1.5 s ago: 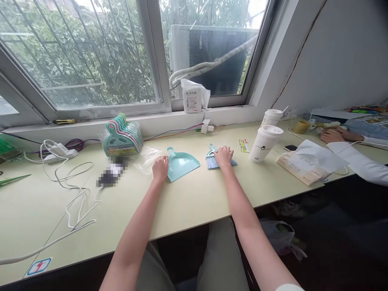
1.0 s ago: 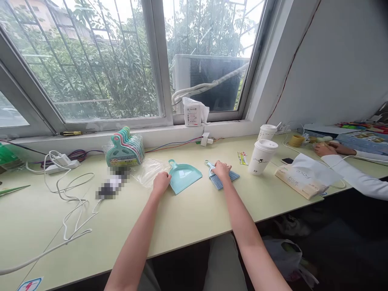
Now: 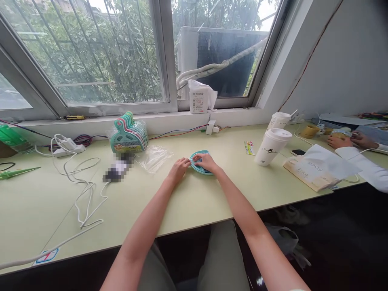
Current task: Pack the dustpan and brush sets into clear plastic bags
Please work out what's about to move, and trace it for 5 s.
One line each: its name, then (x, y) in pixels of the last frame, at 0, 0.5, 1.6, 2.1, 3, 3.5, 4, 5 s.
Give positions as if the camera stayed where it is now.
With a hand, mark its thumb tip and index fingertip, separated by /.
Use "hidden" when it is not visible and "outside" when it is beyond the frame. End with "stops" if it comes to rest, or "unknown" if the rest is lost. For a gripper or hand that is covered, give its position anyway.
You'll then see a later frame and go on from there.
teal dustpan: (201, 163) (201, 165) (185, 154) (181, 153) (185, 153) (186, 153) (186, 151) (188, 157)
teal brush with blue bristles: (200, 162) (200, 164) (184, 155) (182, 155) (183, 153) (184, 153) (185, 152) (186, 157)
colorful paper label: (249, 148) (249, 148) (218, 153) (205, 158) (192, 154) (192, 157) (190, 155) (192, 159)
left hand: (185, 167)/(193, 165) (183, 166)/(191, 166) (180, 155)/(177, 152) (178, 154)/(173, 151) (186, 159)/(178, 153) (186, 159)/(180, 152) (184, 161)/(181, 151) (158, 158)/(158, 159)
right hand: (195, 164)/(193, 160) (195, 165)/(192, 162) (227, 152)/(221, 150) (206, 155)/(206, 149) (186, 158)/(188, 151) (190, 159)/(190, 154) (196, 155)/(199, 152) (196, 160)/(195, 157)

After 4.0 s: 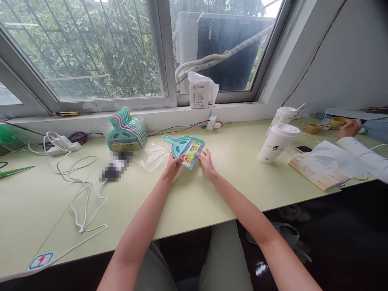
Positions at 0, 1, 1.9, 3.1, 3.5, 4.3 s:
teal dustpan: (186, 149) (188, 155) (187, 149) (195, 145) (196, 144) (190, 141)
teal brush with blue bristles: (184, 150) (186, 155) (186, 149) (194, 146) (194, 145) (189, 142)
colorful paper label: (190, 154) (193, 157) (190, 155) (198, 156) (199, 156) (193, 151)
clear plastic bag: (152, 158) (151, 157) (174, 143) (192, 142) (193, 142) (189, 140)
left hand: (184, 159)/(180, 149) (157, 156)/(157, 157) (169, 146)/(172, 144) (189, 156)/(180, 146) (189, 157)/(181, 146) (183, 154)/(174, 143)
right hand: (196, 153)/(200, 149) (196, 158)/(195, 155) (192, 155)/(194, 152) (206, 148)/(205, 149) (208, 147)/(206, 150) (197, 151)/(199, 147)

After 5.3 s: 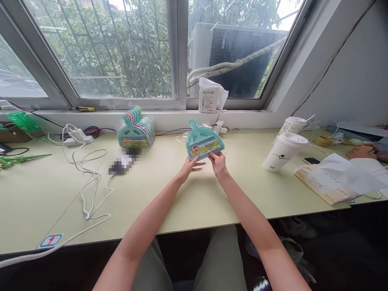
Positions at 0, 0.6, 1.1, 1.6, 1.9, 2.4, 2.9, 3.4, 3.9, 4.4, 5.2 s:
teal dustpan: (203, 141) (199, 145) (191, 145) (191, 149) (194, 151) (204, 146) (201, 145) (195, 147) (194, 147) (189, 133) (186, 125)
teal brush with blue bristles: (202, 141) (198, 145) (190, 145) (191, 149) (194, 151) (204, 146) (201, 145) (195, 148) (194, 148) (189, 133) (186, 125)
colorful paper label: (205, 148) (201, 151) (193, 150) (194, 156) (197, 157) (204, 152) (200, 152) (196, 156) (194, 156) (189, 139) (186, 131)
clear plastic bag: (202, 141) (199, 145) (191, 147) (191, 151) (194, 152) (204, 147) (201, 146) (195, 149) (194, 148) (189, 134) (186, 126)
left hand: (199, 155)/(199, 150) (196, 156)/(193, 148) (186, 154)/(184, 147) (187, 157)/(189, 154) (191, 159)/(190, 154) (197, 165)/(196, 153) (188, 154)/(190, 152) (183, 157)/(183, 155) (180, 156)/(181, 153) (165, 147)/(166, 147) (168, 149)/(171, 149)
right hand: (209, 151)/(212, 147) (205, 154)/(206, 151) (206, 152)/(205, 153) (206, 152)/(204, 153) (205, 155)/(208, 150) (213, 155)/(217, 152) (208, 156)/(214, 153) (204, 157)/(210, 153) (202, 158)/(205, 155) (197, 142)/(198, 138) (194, 135)/(203, 128)

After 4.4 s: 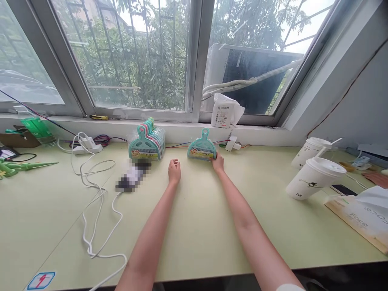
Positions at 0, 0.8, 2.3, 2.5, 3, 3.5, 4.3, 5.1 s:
teal dustpan: (202, 147) (198, 137) (196, 149) (193, 149) (189, 145) (191, 137) stops
teal brush with blue bristles: (202, 147) (198, 138) hidden hidden hidden (191, 138) stops
colorful paper label: (202, 154) (197, 144) hidden hidden hidden (190, 145) stops
clear plastic bag: (202, 148) (198, 139) (196, 149) (193, 149) (189, 145) (191, 138) stops
left hand: (178, 162)/(178, 161) (181, 165)/(184, 164) (182, 166)/(185, 166) stops
right hand: (211, 157)/(212, 153) (206, 149)/(216, 142) (208, 148)/(208, 145) (208, 146)/(208, 142) (200, 147)/(198, 145) (201, 140)/(206, 140) (193, 148)/(192, 150) (194, 146)/(193, 146)

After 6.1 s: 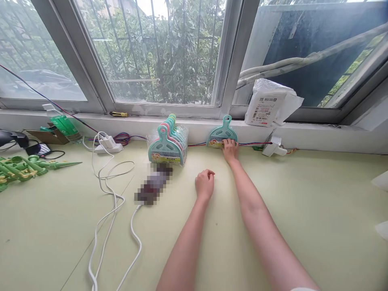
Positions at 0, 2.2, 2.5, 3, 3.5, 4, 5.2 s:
teal dustpan: (222, 134) (231, 138) stops
teal brush with blue bristles: (222, 135) (230, 140) stops
colorful paper label: (218, 143) (229, 149) stops
clear plastic bag: (222, 136) (231, 141) stops
teal dustpan: (166, 148) (166, 148) (166, 148) (166, 148) (166, 148) (166, 148) (232, 181)
teal brush with blue bristles: (166, 150) (166, 150) (166, 150) (166, 150) (166, 150) (168, 151) (234, 185)
colorful paper label: (166, 158) (166, 158) (166, 158) (166, 158) (166, 158) (168, 159) (243, 201)
clear plastic bag: (166, 150) (166, 150) (166, 150) (166, 150) (166, 150) (167, 152) (235, 192)
left hand: (211, 176)/(216, 176) (157, 162)/(148, 154) (166, 176)/(148, 162) (166, 185)/(149, 169) (161, 154)/(141, 143) (158, 146)/(150, 144) (224, 177)/(215, 175)
right hand: (223, 146)/(222, 141) outside (236, 216)/(221, 204) (231, 217)/(217, 211) (230, 219)/(215, 214) (230, 217)/(215, 213) (254, 203)/(244, 204)

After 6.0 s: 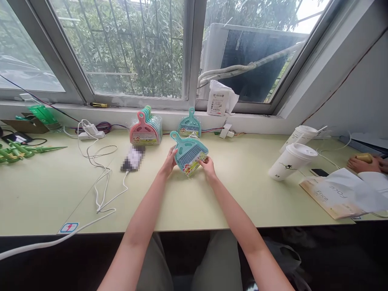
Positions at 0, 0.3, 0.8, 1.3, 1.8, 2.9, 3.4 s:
teal dustpan: (190, 154) (195, 157) (195, 161) (203, 153) (192, 158) (198, 158) (195, 147)
teal brush with blue bristles: (189, 154) (194, 158) (193, 162) (201, 154) (192, 159) (199, 162) (203, 159)
colorful paper label: (195, 164) (198, 161) (201, 162) (207, 158) (228, 157) (246, 157) (246, 157)
clear plastic bag: (190, 157) (191, 157) (172, 156) (146, 145) (143, 155) stops
left hand: (178, 149)/(179, 144) (178, 151)/(178, 149) (169, 153)/(164, 149) (163, 147)/(154, 140) (182, 152)/(184, 154) (194, 156)/(196, 148) (187, 154)/(188, 144)
right hand: (197, 158)/(202, 156) (201, 157)/(203, 156) (201, 157)/(206, 155) (209, 154)/(213, 157) (236, 152)/(227, 154) (200, 154)/(203, 154) (205, 152)/(208, 154)

